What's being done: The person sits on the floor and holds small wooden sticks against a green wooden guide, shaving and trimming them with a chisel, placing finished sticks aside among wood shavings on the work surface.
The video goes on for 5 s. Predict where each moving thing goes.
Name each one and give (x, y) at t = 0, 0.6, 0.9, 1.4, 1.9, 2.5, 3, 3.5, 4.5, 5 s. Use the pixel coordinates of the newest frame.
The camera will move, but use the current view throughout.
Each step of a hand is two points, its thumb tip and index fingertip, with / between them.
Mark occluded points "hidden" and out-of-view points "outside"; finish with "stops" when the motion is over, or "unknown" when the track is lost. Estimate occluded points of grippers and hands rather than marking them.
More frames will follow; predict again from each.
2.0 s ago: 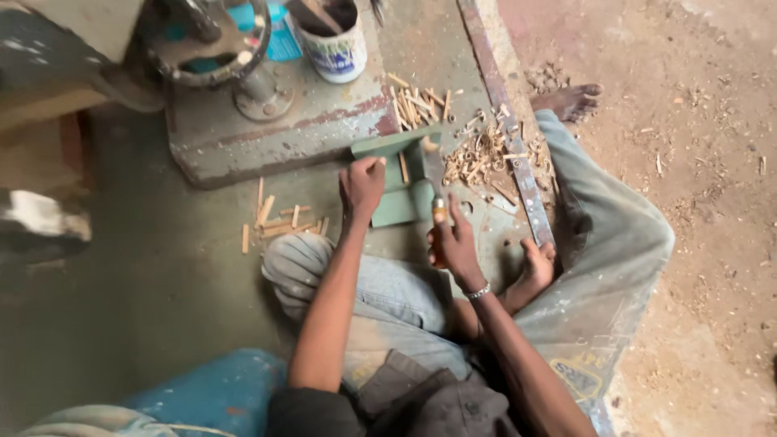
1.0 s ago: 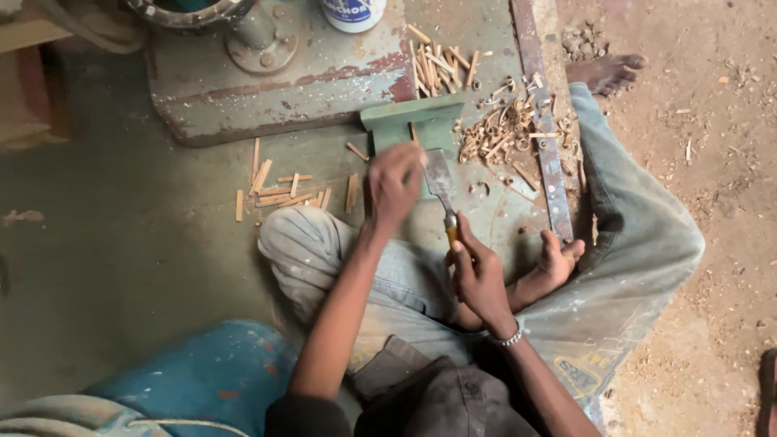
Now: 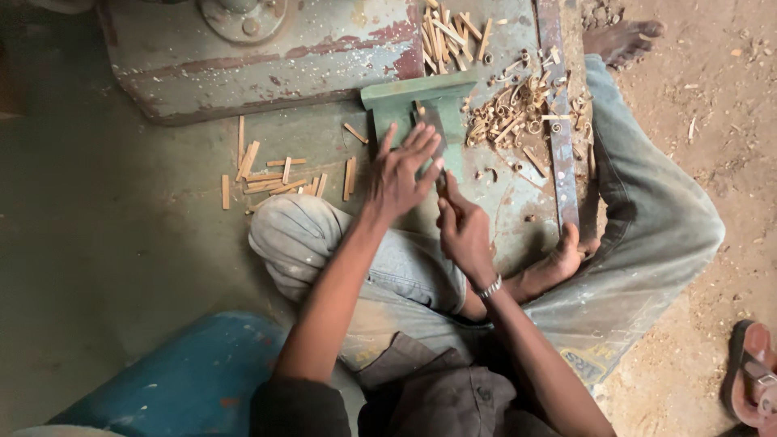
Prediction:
wide chisel with orange handle: (439, 172) (474, 176) (530, 233) (545, 219) (497, 199) (516, 176) (682, 13) (649, 46) (577, 32) (586, 45)
left hand: (439, 161)/(437, 136) (418, 111)/(406, 107) (409, 118)/(409, 111) (414, 129)/(410, 111) (395, 109)/(382, 85) (556, 260)/(565, 235) outside (705, 391)/outside outside outside
right hand: (444, 203)/(448, 175) (478, 211)/(482, 181) (550, 289)/(542, 245) (544, 280)/(553, 230) (486, 247)/(504, 205) (498, 207)/(524, 174) (634, 48)/outside (633, 71)/(676, 15) (551, 69)/(597, 21) (563, 67)/(585, 45)

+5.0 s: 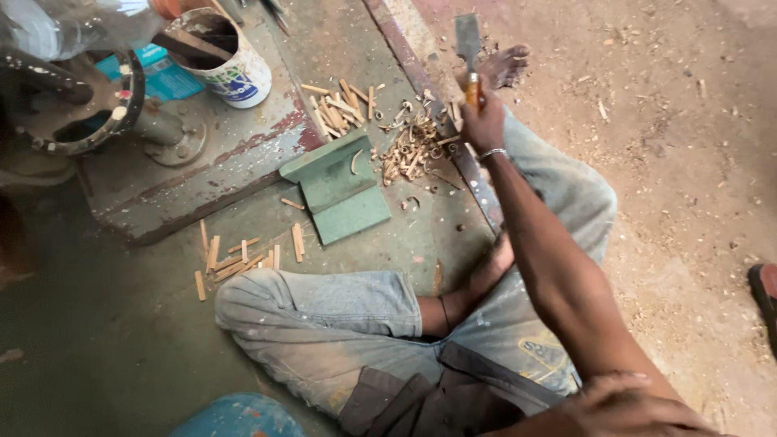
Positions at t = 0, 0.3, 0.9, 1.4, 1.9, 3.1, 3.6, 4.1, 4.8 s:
wide chisel with orange handle: (471, 70) (505, 94) (534, 109) (530, 106) (532, 107) (502, 172) (500, 168) (415, 238) (384, 239)
small flat wooden stick: (300, 240) (300, 240) (300, 240) (300, 240) (300, 240) (331, 206) (337, 182) stops
left hand: outside/(716, 433) (702, 434)/(728, 390) (618, 351)/(610, 342) (582, 334)/(583, 335) (579, 282)/(580, 276) (336, 200)/(328, 196) (338, 172)/(334, 175) (341, 187)/(338, 181) (375, 232)/(370, 213)
right hand: (459, 93)/(472, 70) (492, 113)/(509, 80) (518, 97)/(518, 98) (513, 99)/(518, 94) (517, 115)/(521, 97) (493, 204)/(506, 173) (493, 198)/(500, 170) (426, 274)/(428, 234) (399, 276)/(400, 243)

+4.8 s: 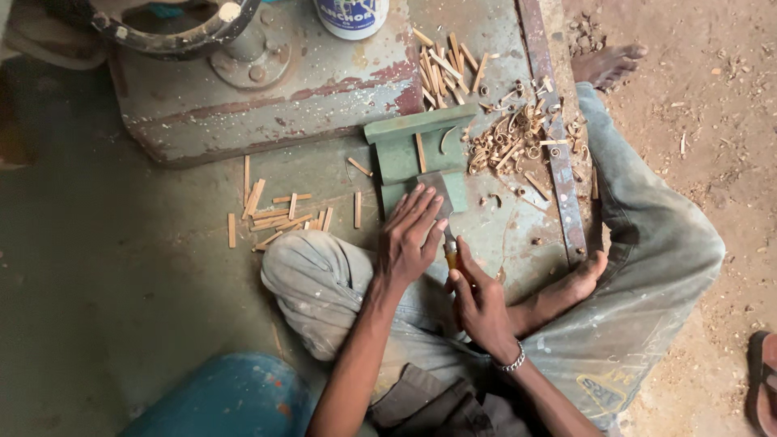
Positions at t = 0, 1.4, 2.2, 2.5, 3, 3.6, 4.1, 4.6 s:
wide chisel with orange handle: (447, 231) (448, 191) (472, 227) (449, 231) (440, 219) (435, 192) (440, 230) (439, 231)
left hand: (441, 221)/(438, 198) (409, 157)/(410, 139) (413, 142)/(408, 149) (433, 209)/(434, 195) (435, 207)/(441, 194) (435, 174)/(438, 159) (439, 219)/(442, 196) (447, 225)/(444, 203)
right hand: (455, 274)/(460, 238) (453, 225)/(457, 192) (477, 262)/(483, 227) (456, 268)/(458, 233) (446, 254)/(450, 223) (437, 215)/(441, 185) (445, 258)/(449, 222) (447, 265)/(450, 233)

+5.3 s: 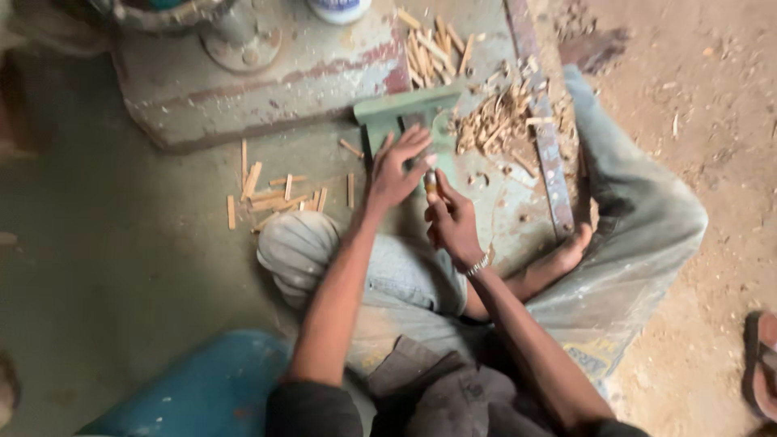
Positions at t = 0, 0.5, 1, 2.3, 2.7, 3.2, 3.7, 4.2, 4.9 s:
wide chisel with orange handle: (429, 172) (480, 203) (474, 197) (479, 198) (485, 196) (486, 197) (447, 212) (438, 204) (440, 203)
small flat wooden stick: (408, 130) (407, 130) (438, 193) hidden hidden hidden hidden hidden hidden
small flat wooden stick: (351, 191) (351, 191) (351, 191) (351, 191) (365, 163) (399, 135) (406, 131) stops
left hand: (427, 156)/(428, 137) (411, 127)/(404, 121) (428, 201)/(424, 188) (337, 166)/(330, 162) (359, 163)/(354, 157) (389, 123)/(387, 121) (414, 175)/(409, 155) (433, 200)/(433, 179) (423, 191)/(435, 176)
right hand: (430, 197)/(435, 169) (478, 236)/(494, 206) (471, 231)/(484, 198) (476, 227)/(489, 198) (480, 226)/(493, 196) (482, 226)/(495, 196) (454, 244)/(459, 213) (447, 235)/(450, 205) (446, 236)/(448, 205)

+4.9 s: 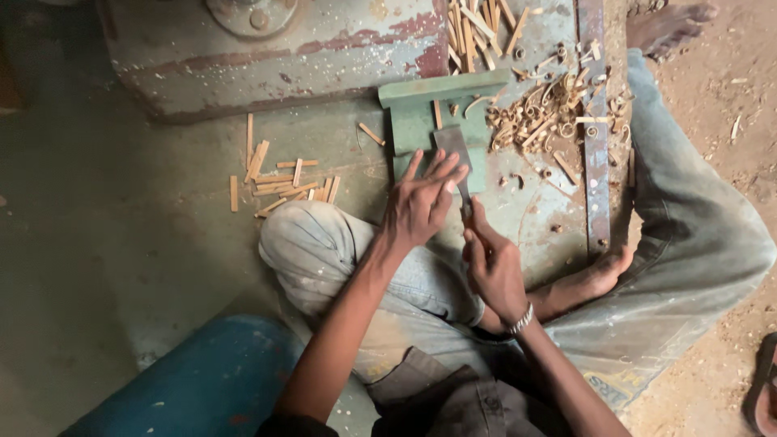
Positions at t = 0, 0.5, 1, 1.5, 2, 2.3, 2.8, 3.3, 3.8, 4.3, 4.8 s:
wide chisel with orange handle: (465, 197) (456, 165) (468, 200) (466, 201) (453, 169) (462, 193) (456, 183) (481, 162) (519, 206) (461, 196) (462, 198)
left hand: (448, 182)/(463, 166) (454, 155)/(457, 132) (463, 191)/(468, 170) (457, 185)/(465, 171) (462, 154)/(457, 132) (474, 194)/(463, 164) (458, 172)/(458, 154) (416, 109)/(418, 95) (423, 107)/(420, 115) (457, 167)/(458, 153) (462, 186)/(468, 172)
right hand: (468, 234)/(473, 199) (458, 198)/(462, 164) (474, 234)/(477, 199) (469, 234)/(473, 201) (457, 200)/(461, 166) (465, 227)/(468, 195) (456, 209)/(463, 174) (482, 193)/(490, 158) (516, 237)/(527, 204) (467, 231)/(470, 198) (464, 233)/(469, 200)

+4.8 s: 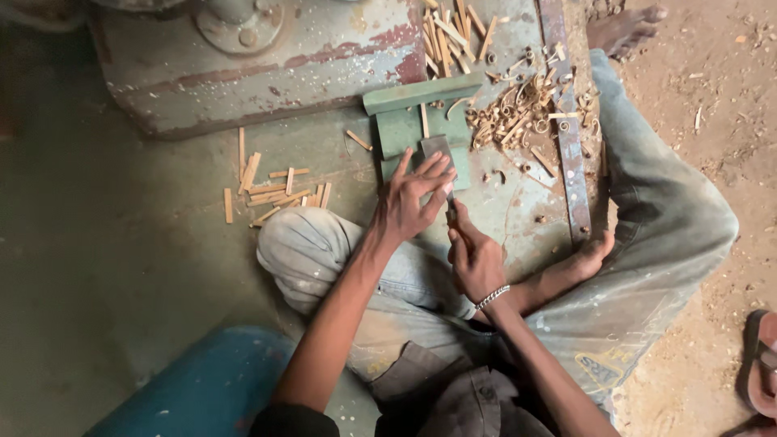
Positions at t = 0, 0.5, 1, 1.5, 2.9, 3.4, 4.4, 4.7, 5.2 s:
wide chisel with orange handle: (448, 199) (440, 166) (446, 191) (440, 176) (467, 194) (478, 193) stops
small flat wooden stick: (424, 120) (424, 120) (424, 120) (424, 120) (435, 128) (414, 43) hidden hidden hidden
small flat wooden stick: (289, 181) (289, 181) (289, 181) (289, 181) (289, 181) (289, 181) (292, 160) (345, 163) (411, 116)
left hand: (447, 187)/(453, 174) (444, 148)/(447, 133) (446, 184)/(447, 161) (441, 160)/(444, 141) (434, 130)/(427, 119) (412, 16)/(393, 8) (290, 165)/(283, 161) (343, 164)/(339, 158) (401, 120)/(396, 116)
right hand: (453, 232)/(455, 200) (444, 191)/(446, 161) (451, 226)/(455, 193) (443, 210)/(446, 178) (468, 226)/(475, 192) (478, 222)/(485, 190) stops

